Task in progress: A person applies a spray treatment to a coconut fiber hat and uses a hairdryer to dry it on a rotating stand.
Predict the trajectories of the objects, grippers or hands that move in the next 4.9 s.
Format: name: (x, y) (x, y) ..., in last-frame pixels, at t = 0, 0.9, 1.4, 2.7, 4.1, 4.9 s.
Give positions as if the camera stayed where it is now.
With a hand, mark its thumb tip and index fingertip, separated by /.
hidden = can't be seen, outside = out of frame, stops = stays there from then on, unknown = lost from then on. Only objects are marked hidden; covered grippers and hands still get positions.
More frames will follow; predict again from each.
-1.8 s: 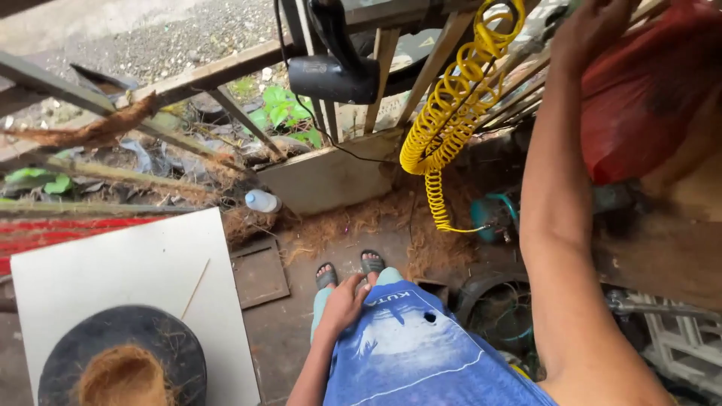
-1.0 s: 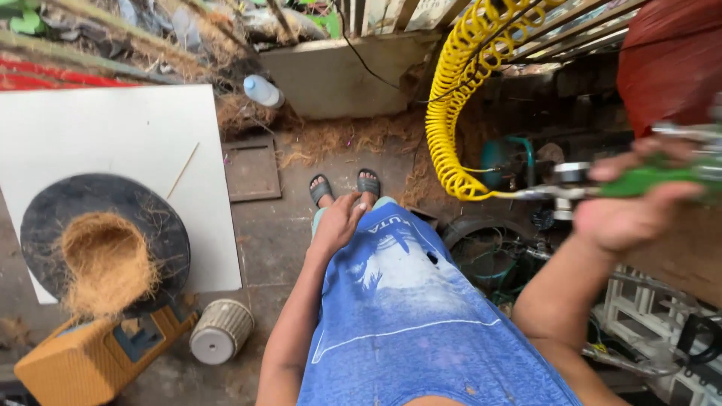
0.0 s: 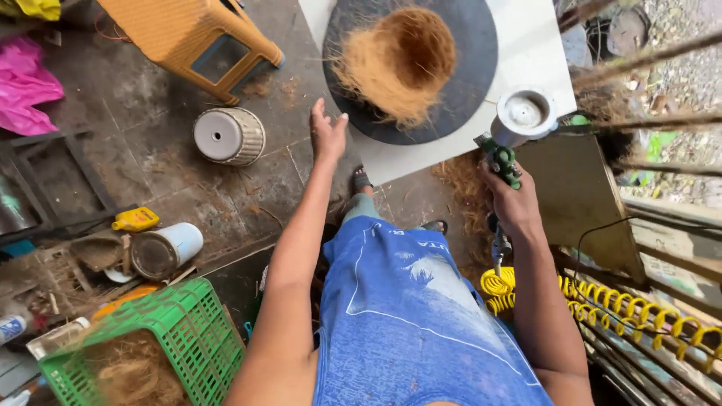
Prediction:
green spray gun with metal cup: (503, 152) (585, 138) (669, 163) (575, 242) (550, 55) (587, 79)
thin wooden stick: (493, 102) (493, 102) (493, 102) (493, 102) (671, 146) (646, 139)
yellow coiled air hose: (598, 299) (619, 243) (718, 269) (645, 229) (572, 174) (667, 209)
left hand: (343, 114)/(320, 98) (410, 146)/(408, 148) (626, 151)/(648, 112) (516, 250)/(547, 223) (537, 119)/(504, 108) (551, 148)/(528, 127)
right hand: (482, 167)/(482, 173) (551, 150)/(534, 139) (603, 204)/(595, 170) (572, 222)/(566, 220) (633, 129)/(641, 129) (607, 97)/(618, 102)

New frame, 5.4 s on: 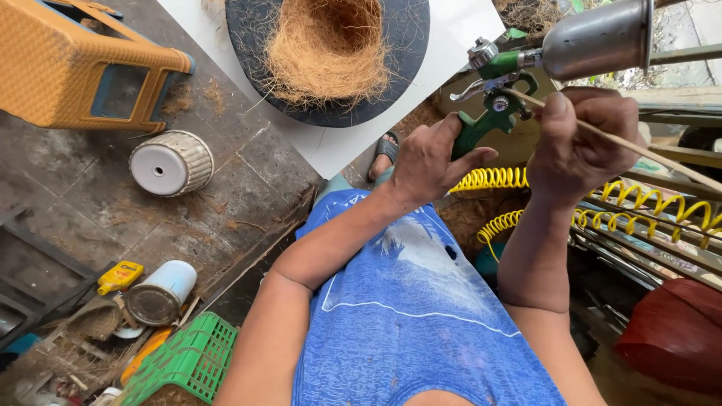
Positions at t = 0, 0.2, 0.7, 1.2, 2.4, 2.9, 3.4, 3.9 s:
green spray gun with metal cup: (510, 72) (517, 77) (528, 80) (535, 84) (544, 97) (543, 95) (547, 103) (546, 101)
thin wooden stick: (615, 140) (624, 134) (637, 119) (634, 146) (632, 148) (634, 148) (637, 145) (632, 134)
yellow coiled air hose: (618, 192) (629, 189) (633, 200) (658, 195) (655, 204) (662, 197) (663, 200) (651, 193)
left hand: (492, 158)/(462, 132) (498, 160)/(471, 132) (507, 162)/(481, 140) (510, 161)/(484, 136) (512, 171)/(488, 148) (514, 170)/(496, 139) (515, 175)/(487, 154) (514, 172)/(491, 149)
right hand: (559, 93)/(572, 120) (569, 94)/(575, 122) (590, 97)/(633, 120) (574, 116)/(584, 117) (597, 114)/(632, 142) (591, 127)/(602, 128) (616, 126)/(619, 148) (621, 122)/(627, 123)

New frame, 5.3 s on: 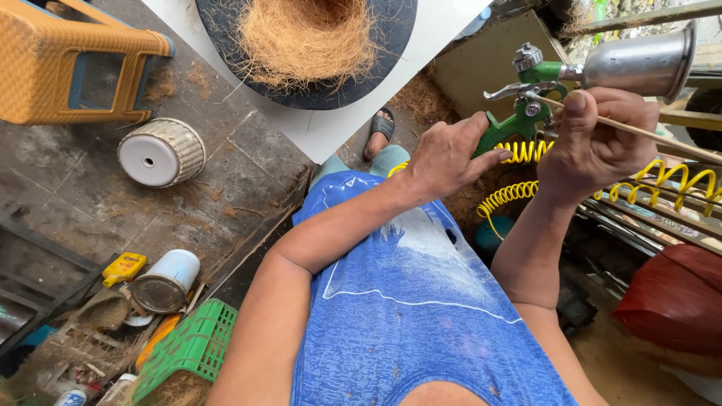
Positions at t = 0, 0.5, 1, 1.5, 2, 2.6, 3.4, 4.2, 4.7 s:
thin wooden stick: (627, 129) (626, 132) (625, 131) (627, 135) (627, 119) (629, 122) (629, 122) (619, 116) (621, 120)
left hand: (509, 154)/(481, 135) (510, 154)/(481, 135) (510, 152)/(482, 134) (508, 148)/(480, 129) (507, 151)/(480, 132) (510, 156)/(485, 135) (510, 155)/(483, 135) (507, 158)/(479, 87) (508, 158)/(485, 92)
right hand: (582, 89)/(591, 112) (592, 96)/(591, 122) (583, 88)/(588, 118) (594, 111)/(601, 108) (582, 100)/(598, 104) (589, 96)/(601, 111) (579, 100)/(591, 105) stops

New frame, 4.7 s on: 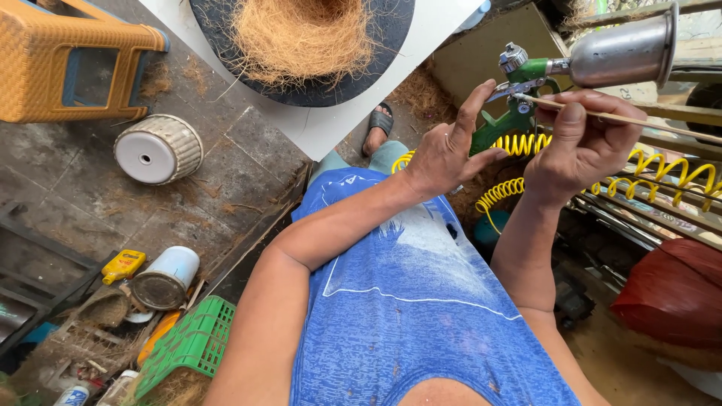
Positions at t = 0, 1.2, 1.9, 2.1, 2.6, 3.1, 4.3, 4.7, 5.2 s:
green spray gun with metal cup: (535, 78) (536, 75) (541, 77) (541, 82) (537, 83) (531, 78) (500, 42) (497, 94) (505, 77)
thin wooden stick: (620, 118) (619, 122) (616, 102) (618, 103) (620, 100) (590, 93) (657, 163) (650, 133) (662, 127)
yellow coiled air hose: (643, 162) (639, 163) (635, 162) (639, 164) (633, 161) (621, 158) (588, 151) (690, 169) (694, 175)
left hand: (507, 156)/(483, 89) (509, 151)/(491, 85) (507, 154)/(493, 90) (507, 155)/(494, 90) (506, 156)/(493, 90) (509, 156)/(498, 78) (483, 117)/(469, 41) (494, 149)/(480, 152) (511, 146)/(546, 83)
right hand: (581, 101)/(589, 107) (579, 102)/(589, 110) (569, 97)/(579, 95) (575, 101)/(586, 100) (571, 105)/(580, 101) (537, 110)/(545, 100) (615, 161)/(630, 152) (630, 132)/(631, 127) (637, 126)/(641, 119)

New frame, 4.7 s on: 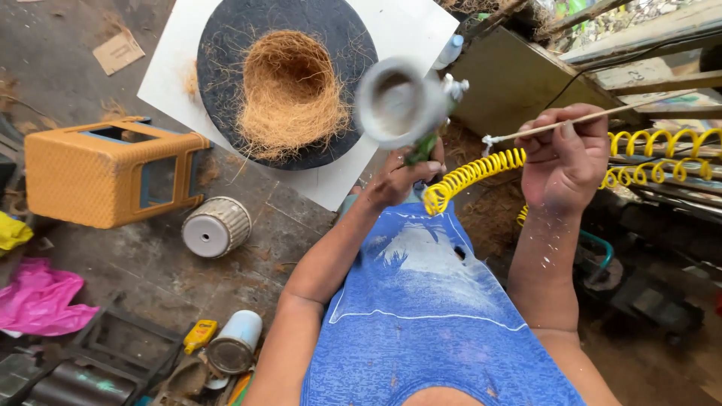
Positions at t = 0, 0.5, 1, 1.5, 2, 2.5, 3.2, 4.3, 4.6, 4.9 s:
green spray gun with metal cup: (426, 122) (418, 109) (398, 81) (396, 77) (402, 73) (420, 72) (431, 70) (437, 74) stops
thin wooden stick: (584, 118) (582, 112) (583, 98) (529, 74) (579, 54) (584, 25) (543, 36) (557, 55) (521, 72) (511, 76)
yellow coiled air hose: (620, 143) (618, 148) (624, 158) (601, 155) (617, 153) (609, 152) (597, 154) (599, 151) (594, 153) (591, 151)
left hand: (438, 167)/(431, 172) (441, 163)/(460, 104) (427, 134)/(434, 87) (428, 130)/(427, 148) (435, 124)/(432, 144) (451, 124)/(446, 147) (462, 124)/(481, 117) (466, 125)/(467, 76) (464, 126)/(458, 148) (465, 123)/(472, 81)
right hand: (565, 122)/(566, 117) (557, 117)/(562, 109) (567, 98)/(573, 97) (512, 94)/(522, 82) (547, 61)/(556, 58) (534, 41)/(546, 33) (527, 43)/(532, 33) (537, 54)/(548, 52) (521, 67)/(523, 74) (515, 70)/(518, 81)

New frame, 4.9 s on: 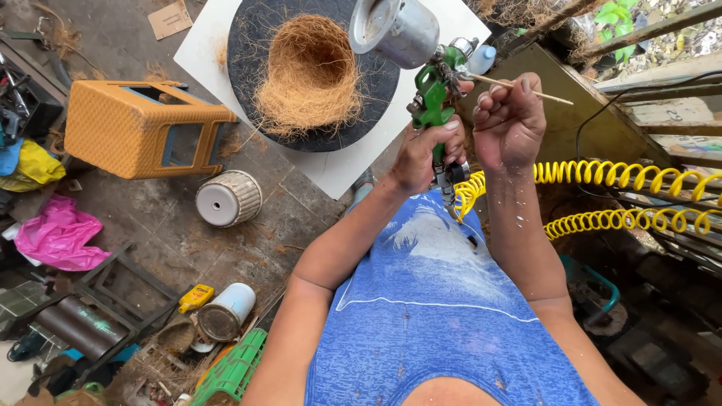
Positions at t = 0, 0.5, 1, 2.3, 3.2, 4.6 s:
green spray gun with metal cup: (432, 73) (431, 74) (434, 77) (440, 75) (449, 83) (450, 82)
thin wooden stick: (513, 87) (509, 91) (503, 87) (486, 109) (494, 104) (489, 110)
yellow coiled air hose: (575, 171) (577, 172) (579, 173) (604, 169) (603, 170) (590, 168)
left hand: (456, 125)/(470, 84) (456, 121)/(475, 109) (460, 127)/(450, 150) (456, 131)/(447, 158) (461, 136)/(462, 146) (462, 138)/(452, 152)
right hand: (518, 81)/(520, 93) (524, 81)/(512, 92) (533, 74)/(503, 90) (498, 122)/(497, 111) (503, 106)/(503, 95) (488, 115)/(499, 112)

